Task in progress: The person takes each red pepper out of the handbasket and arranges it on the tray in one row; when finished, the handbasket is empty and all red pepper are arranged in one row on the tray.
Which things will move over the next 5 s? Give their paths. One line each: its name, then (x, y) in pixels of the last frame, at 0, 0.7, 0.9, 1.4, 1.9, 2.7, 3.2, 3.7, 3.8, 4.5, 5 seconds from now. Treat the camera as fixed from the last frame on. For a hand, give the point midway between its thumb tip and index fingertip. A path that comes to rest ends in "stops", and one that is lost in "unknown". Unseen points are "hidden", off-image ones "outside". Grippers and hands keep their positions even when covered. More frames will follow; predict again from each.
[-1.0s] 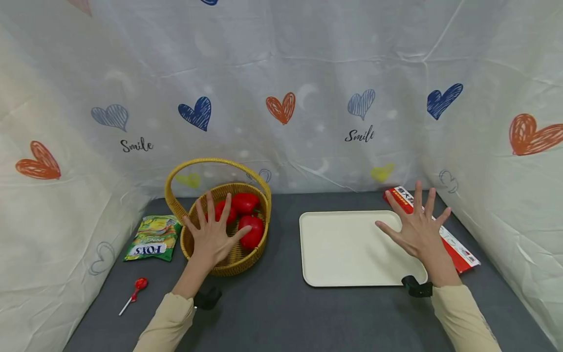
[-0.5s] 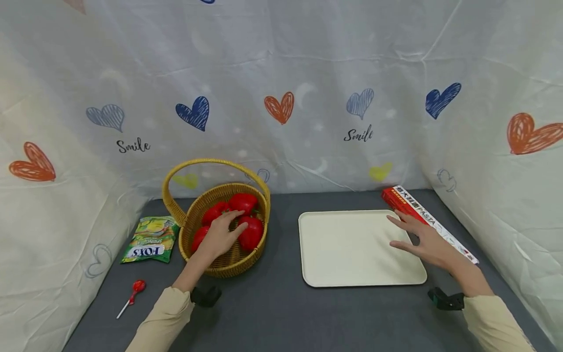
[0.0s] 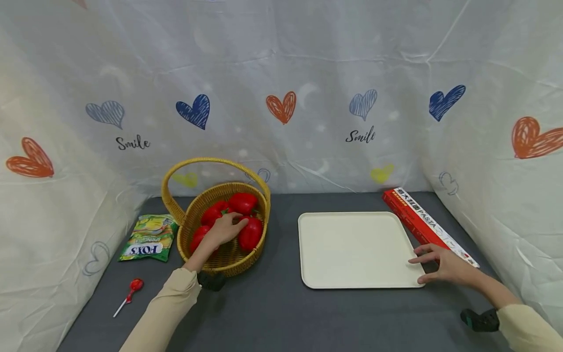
red bell pepper: (251, 234) (249, 236) (248, 236) (244, 241) (240, 239) (257, 225) (317, 224) (359, 213) (365, 213) (390, 212) (390, 214)
left hand: (242, 218) (244, 222) (247, 224) (247, 234) (240, 235) (253, 216) (316, 216) (358, 206) (364, 206) (390, 208) (386, 207)

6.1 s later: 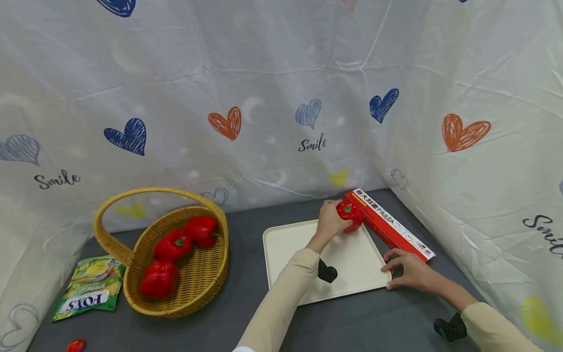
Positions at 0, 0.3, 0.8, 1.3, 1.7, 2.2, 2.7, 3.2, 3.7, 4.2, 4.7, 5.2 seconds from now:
red bell pepper: (173, 246) (173, 246) (173, 246) (173, 246) (173, 246) (173, 246) (173, 246) (173, 246) (173, 246) (169, 252) (161, 260) (166, 242)
left hand: (345, 211) (345, 210) (348, 210) (348, 209) (348, 209) (333, 212) (271, 234) (180, 247) (173, 233) (173, 245) (170, 251) (163, 236)

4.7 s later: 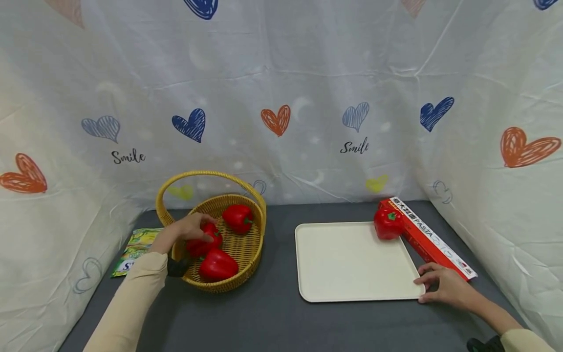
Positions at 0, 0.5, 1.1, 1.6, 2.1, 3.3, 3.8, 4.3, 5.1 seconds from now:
red bell pepper: (205, 240) (212, 224) (228, 226) (259, 235) (308, 237) (350, 223) (363, 224) stops
left hand: (213, 233) (209, 218) (221, 221) (253, 229) (303, 229) (347, 218) (361, 218) (363, 214) (355, 214)

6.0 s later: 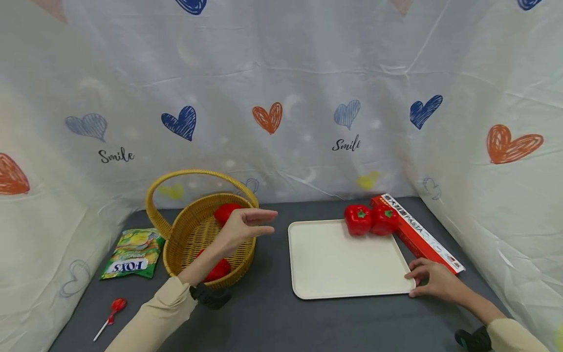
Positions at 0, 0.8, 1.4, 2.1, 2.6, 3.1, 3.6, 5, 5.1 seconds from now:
red bell pepper: (228, 213) (233, 220) (220, 224) (224, 217) (225, 218) (225, 226) (249, 235) (320, 222) (320, 220)
left hand: (272, 222) (235, 218) (224, 215) (219, 210) (218, 214) (217, 221) (242, 230) (315, 215) (315, 214)

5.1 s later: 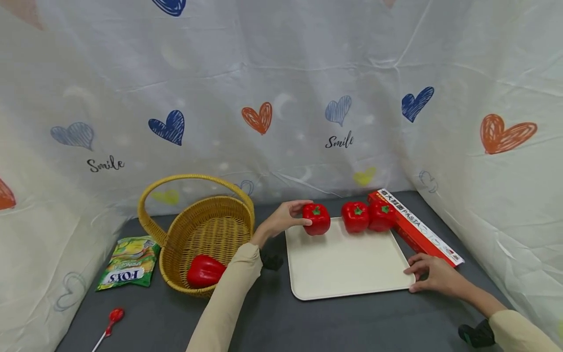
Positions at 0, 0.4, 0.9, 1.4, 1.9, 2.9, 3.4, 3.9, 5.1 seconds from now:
red bell pepper: (316, 219) (325, 220) (330, 218) stops
red bell pepper: (205, 272) (205, 272) (205, 272) (205, 272) (205, 272) (205, 272) (207, 265) (209, 254) (207, 241)
left hand: (311, 213) (320, 213) (325, 212) (325, 214) (318, 214) (205, 260) (211, 252) (212, 250) (212, 236)

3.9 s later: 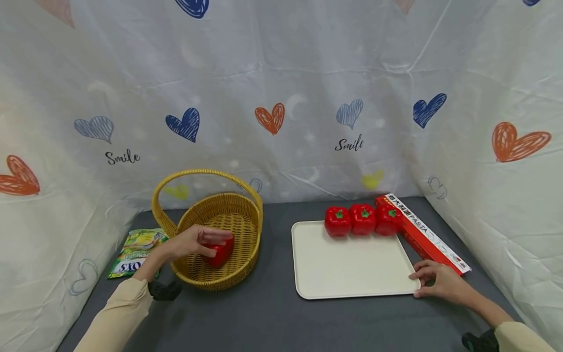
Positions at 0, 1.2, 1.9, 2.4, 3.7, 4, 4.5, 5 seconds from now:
red bell pepper: (217, 249) (216, 237) (224, 226) (228, 225) (308, 233) (307, 229) (309, 226) (312, 224)
left hand: (221, 245) (221, 232) (220, 220) (221, 220) (304, 227) (304, 222) (305, 218) (308, 216)

